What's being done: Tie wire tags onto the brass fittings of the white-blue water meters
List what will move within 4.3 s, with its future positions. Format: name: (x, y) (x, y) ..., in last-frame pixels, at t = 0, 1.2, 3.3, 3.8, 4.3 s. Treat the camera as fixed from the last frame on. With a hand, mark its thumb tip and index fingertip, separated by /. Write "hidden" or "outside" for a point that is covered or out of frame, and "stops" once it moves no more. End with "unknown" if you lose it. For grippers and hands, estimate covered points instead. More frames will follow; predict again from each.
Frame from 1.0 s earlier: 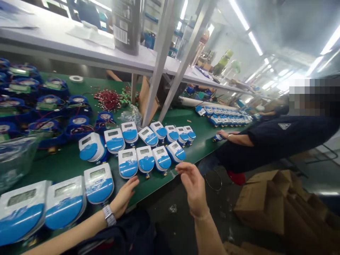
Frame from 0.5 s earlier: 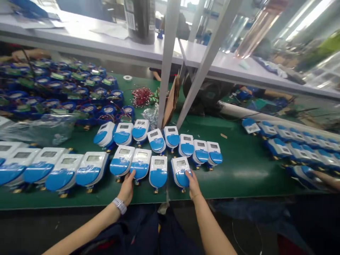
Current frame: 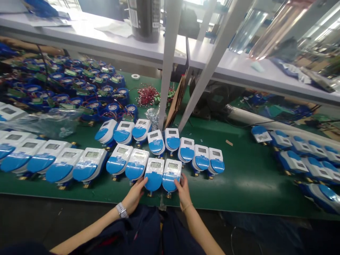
white-blue water meter: (172, 175) (259, 192) (318, 194) hidden hidden
white-blue water meter: (154, 174) (243, 185) (242, 178) (246, 177) (249, 174)
white-blue water meter: (216, 161) (216, 161) (229, 161) (230, 166) (232, 171)
left hand: (146, 179)/(149, 176) (251, 193)/(242, 180) (250, 165)/(240, 151) (241, 166)/(234, 150) (239, 169)/(236, 158)
right hand: (176, 180)/(181, 172) (269, 196)/(264, 190) (260, 182)/(251, 181) (258, 181)/(255, 177) (262, 183)/(258, 174)

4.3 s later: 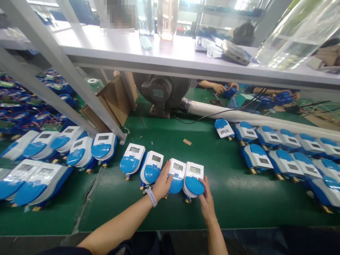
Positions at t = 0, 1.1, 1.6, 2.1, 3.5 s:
white-blue water meter: (193, 179) (222, 184) hidden hidden hidden
white-blue water meter: (176, 176) (202, 180) hidden hidden hidden
white-blue water meter: (152, 168) (185, 171) (208, 164) stops
white-blue water meter: (132, 159) (132, 159) (132, 159) (142, 155) (140, 157)
left hand: (171, 175)/(172, 162) (185, 178)/(176, 164) (190, 185)/(187, 165) (74, 151)/(74, 148) (83, 152)/(78, 144)
right hand: (199, 190)/(201, 179) (229, 192)/(229, 186) unknown

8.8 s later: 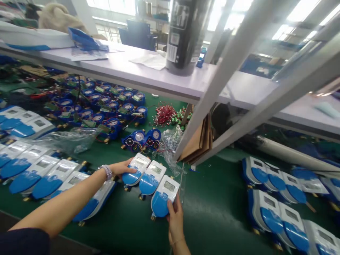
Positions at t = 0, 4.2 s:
white-blue water meter: (69, 187) (57, 195)
white-blue water meter: (33, 174) (7, 174)
white-blue water meter: (21, 161) outside
white-blue water meter: (8, 154) outside
right hand: (170, 199)/(177, 190) (99, 201)/(119, 193)

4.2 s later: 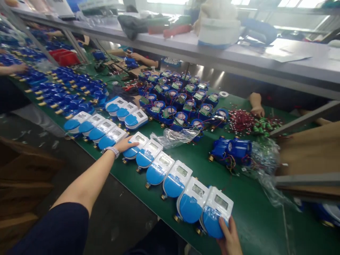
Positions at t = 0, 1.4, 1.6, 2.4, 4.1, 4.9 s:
white-blue water meter: (217, 211) outside outside outside hidden hidden
white-blue water meter: (192, 200) outside outside outside hidden hidden
white-blue water meter: (177, 178) outside outside outside hidden hidden
white-blue water meter: (160, 169) outside outside (318, 240) hidden hidden
white-blue water meter: (149, 153) (300, 236) (312, 239) (289, 210) hidden hidden
white-blue water meter: (135, 145) (274, 224) (282, 223) hidden hidden hidden
blue meter body with wires: (223, 150) (223, 150) (223, 150) (223, 150) (224, 136) (227, 126)
blue meter body with wires: (241, 152) (241, 152) (241, 152) (241, 152) (248, 129) (244, 118)
left hand: (139, 144)/(137, 137) (285, 223)/(259, 200) (293, 228)/(267, 199) outside/(325, 238) (215, 138)/(212, 138) (187, 161)/(189, 160)
right hand: (222, 217)/(225, 209) outside outside outside (240, 144)/(235, 141) unknown

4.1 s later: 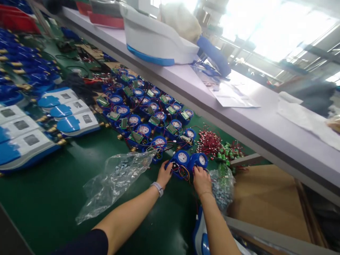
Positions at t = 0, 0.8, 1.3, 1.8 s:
white-blue water meter: (7, 115) (7, 115) (7, 115) (4, 122)
blue meter body with wires: (199, 164) (190, 162) stops
left hand: (171, 163)/(170, 161) (83, 221)/(102, 210) outside outside

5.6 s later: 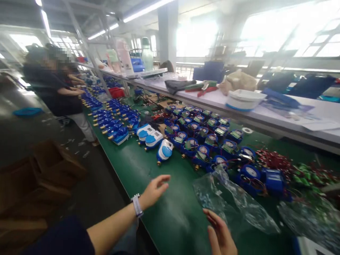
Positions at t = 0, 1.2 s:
left hand: (168, 185)/(170, 178) (148, 136)/(150, 132)

